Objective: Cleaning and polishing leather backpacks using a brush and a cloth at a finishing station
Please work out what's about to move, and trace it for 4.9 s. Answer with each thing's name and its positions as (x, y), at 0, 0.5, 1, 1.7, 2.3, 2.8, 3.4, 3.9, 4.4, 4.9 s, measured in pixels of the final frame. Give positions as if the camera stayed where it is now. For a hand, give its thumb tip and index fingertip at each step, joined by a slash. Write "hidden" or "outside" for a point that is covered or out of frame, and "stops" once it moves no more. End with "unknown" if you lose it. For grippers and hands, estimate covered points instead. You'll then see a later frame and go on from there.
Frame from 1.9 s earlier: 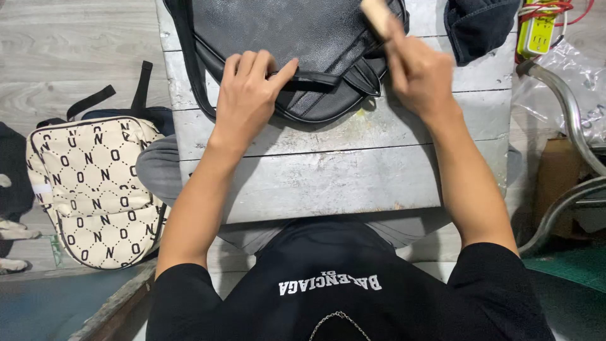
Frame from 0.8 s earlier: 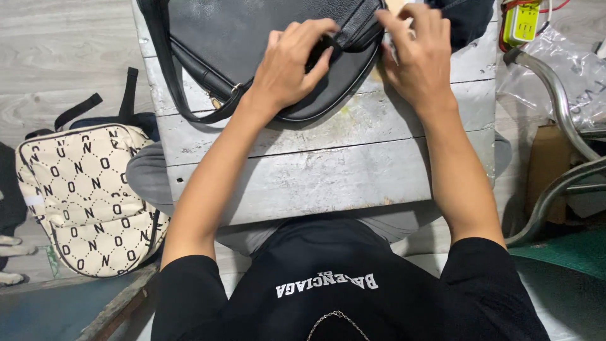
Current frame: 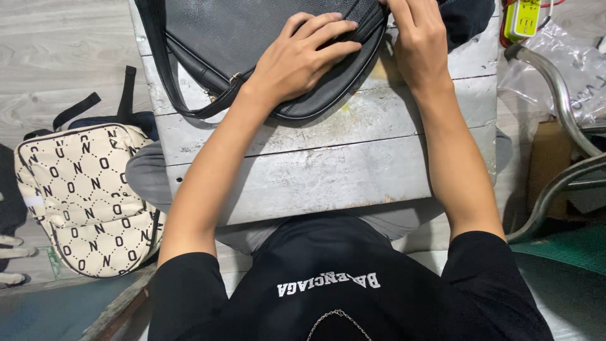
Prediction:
black leather backpack: (270, 34) (267, 36) (259, 47) (261, 52) (262, 54) (263, 56) (261, 57) (260, 54) (262, 52) (254, 45)
dark cloth: (468, 16) (468, 16) (468, 16) (468, 16) (452, 10) (410, 57) (329, 96) (324, 116) (328, 119) (467, 6)
left hand: (341, 56)/(358, 45) (361, 51)/(346, 44) (338, 71)/(327, 65) (335, 58)/(323, 57) (341, 69)/(337, 55) (340, 72)/(330, 68) (338, 65)/(333, 61) (337, 65)/(335, 60) (342, 79)/(336, 66) (333, 57)/(329, 47)
right hand: (404, 9)/outside (392, 42)/(378, 11) (373, 35)/(360, 24) (380, 20)/(369, 8) (440, 1)/outside (404, 63)/(402, 53) (338, 100)/(336, 95) (335, 111)/(333, 102) (339, 113)/(332, 108) outside

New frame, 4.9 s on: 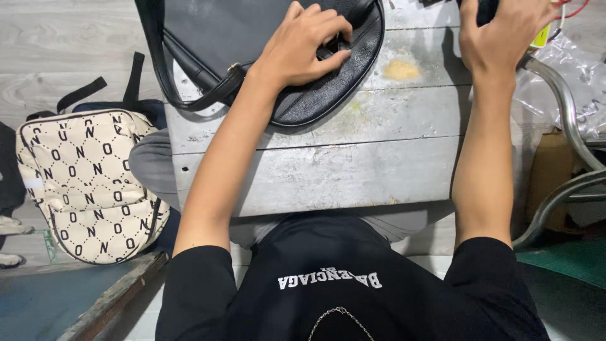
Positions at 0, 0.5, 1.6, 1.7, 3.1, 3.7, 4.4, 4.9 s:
wooden brush: (431, 2) (431, 2) (431, 2) (431, 2) hidden (359, 68) (354, 76) (337, 87)
dark cloth: (485, 11) (471, 26) (366, 43) (364, 41) (462, 61) stops
left hand: (349, 55)/(345, 44) (347, 37)/(342, 39) (340, 36)/(341, 32) (340, 37)/(342, 33) (343, 33)/(340, 35) (340, 33)/(341, 34) (341, 34)/(340, 35) (340, 31)/(338, 30)
right hand: outside outside/(497, 6) (366, 69)/(358, 52) (371, 64)/(363, 47) outside/(452, 0) (376, 92)/(365, 73) (366, 102)/(354, 83) (351, 111)/(343, 90)

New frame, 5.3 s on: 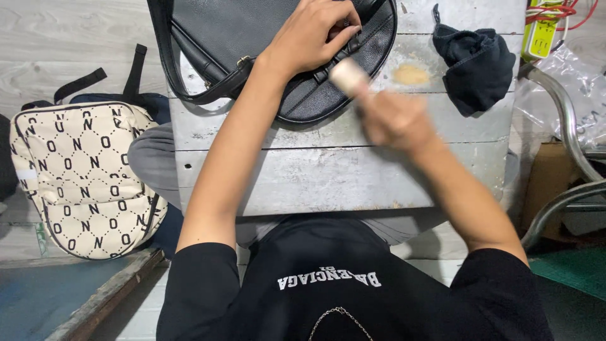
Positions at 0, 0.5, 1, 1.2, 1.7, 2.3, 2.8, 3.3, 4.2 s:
wooden brush: (360, 89) (339, 114) (373, 97) (331, 116) (318, 119) (373, 77) (372, 70) (382, 59) (342, 111)
right hand: (369, 113)/(353, 94) (353, 127)/(342, 116) (380, 102)/(375, 92) (337, 130)/(330, 116) (342, 127)/(321, 117) (394, 99)/(370, 89) (400, 85)/(383, 63) (393, 74)/(388, 54) (356, 127)/(344, 109)

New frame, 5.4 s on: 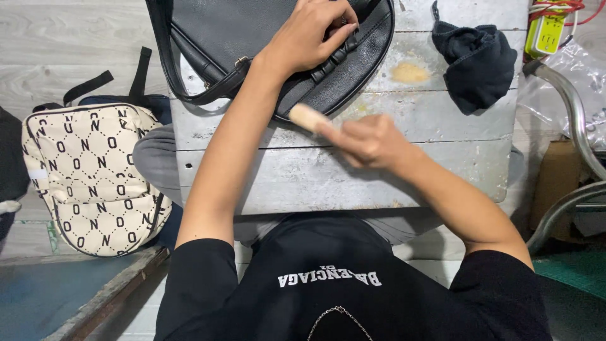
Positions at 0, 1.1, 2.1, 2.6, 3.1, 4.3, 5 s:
wooden brush: (320, 125) (416, 20) stops
dark cloth: (477, 66) (477, 66) (307, 120) (295, 98) (359, 55) (368, 32) (381, 78)
right hand: (337, 135)/(325, 121) (426, 30)/outside (322, 122)/(310, 101) (304, 121)/(299, 118) (341, 91)/(335, 87) (366, 53)/(359, 37) (386, 67)/(380, 55)

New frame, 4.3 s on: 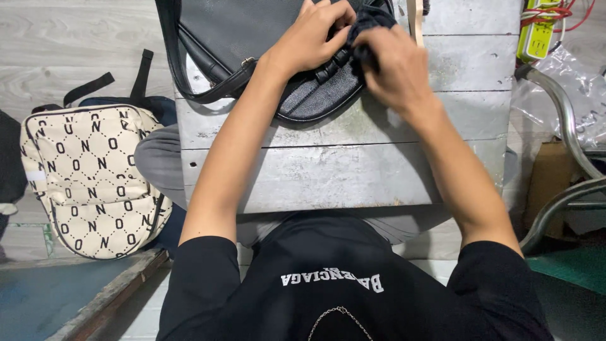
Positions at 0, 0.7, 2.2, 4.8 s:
dark cloth: (371, 33) (384, 77) (340, 68) hidden
left hand: (348, 30)/(349, 28) (354, 27)/(353, 20) (324, 109)/(325, 111) (301, 72)/(316, 57)
right hand: (368, 55)/(361, 39) (387, 67)/(382, 56) (339, 89)/(336, 87) unknown

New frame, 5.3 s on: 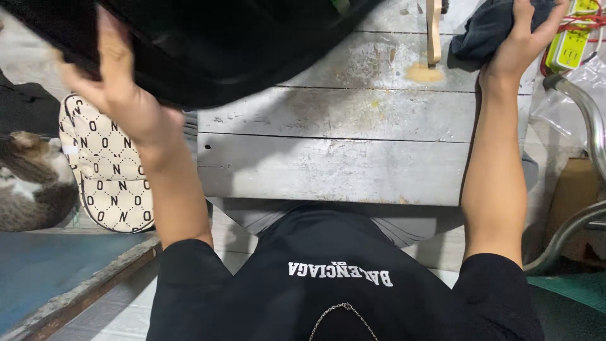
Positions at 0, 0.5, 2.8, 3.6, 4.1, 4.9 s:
black leather backpack: (208, 33) (296, 45) (311, 64) (325, 48) stops
wooden brush: (434, 24) (434, 24) (432, 20) (420, 14) (377, 61) (350, 91)
left hand: (119, 31)/(55, 44) (221, 90)/(226, 78) outside (262, 16)/(263, 4) (244, 3)/outside outside
right hand: outside (515, 4)/outside (431, 26)/(443, 1) (426, 27)/(430, 1) (388, 73)/(380, 68) (361, 99)/(349, 94)

